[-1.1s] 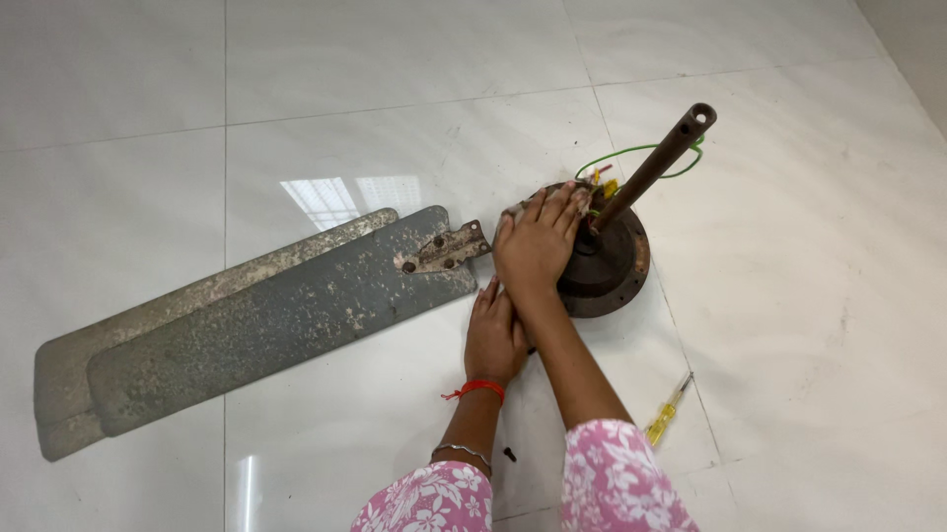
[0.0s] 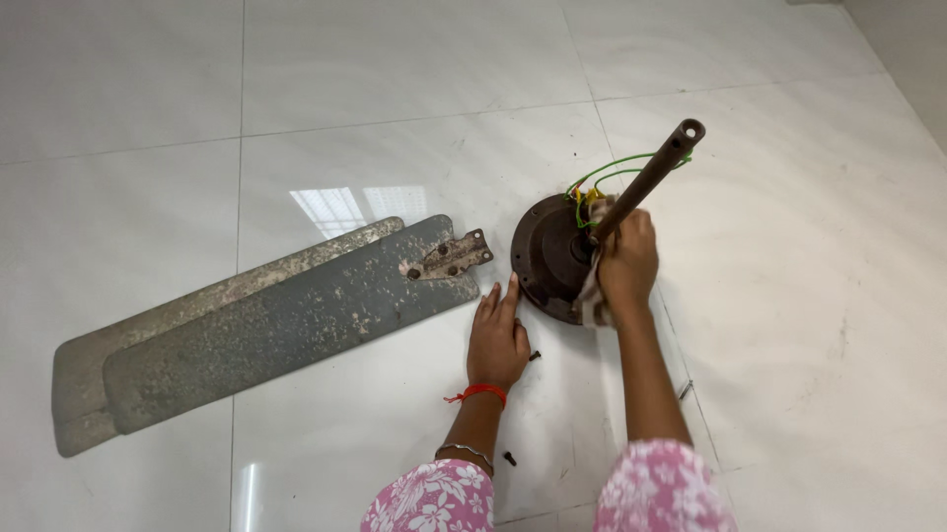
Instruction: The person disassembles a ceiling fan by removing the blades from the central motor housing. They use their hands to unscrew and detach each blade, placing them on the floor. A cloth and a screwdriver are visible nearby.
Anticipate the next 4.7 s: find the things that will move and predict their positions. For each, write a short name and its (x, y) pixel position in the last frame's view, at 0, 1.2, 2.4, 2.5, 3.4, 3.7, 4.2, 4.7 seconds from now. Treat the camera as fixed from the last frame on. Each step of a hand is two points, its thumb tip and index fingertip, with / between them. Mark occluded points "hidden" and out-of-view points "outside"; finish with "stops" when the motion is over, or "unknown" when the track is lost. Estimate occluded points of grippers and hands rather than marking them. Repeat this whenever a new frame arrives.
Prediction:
brown striped cloth: (601, 273) (558, 258) (534, 237) (541, 268) (609, 289) (618, 249) (616, 285) (559, 256)
left hand: (512, 325)/(512, 274) (523, 318)/(512, 283) (529, 324)/(517, 286) (530, 321)/(515, 278) (531, 322)/(513, 267) (535, 325)/(519, 270) (532, 330)/(518, 273) (527, 331)/(520, 285)
right hand: (608, 228)/(609, 213) (520, 283)/(529, 246) (522, 265)/(517, 234) (542, 323)/(533, 282) (599, 295)/(608, 267) (606, 220)/(592, 201) (602, 289)/(614, 255) (535, 232)/(540, 201)

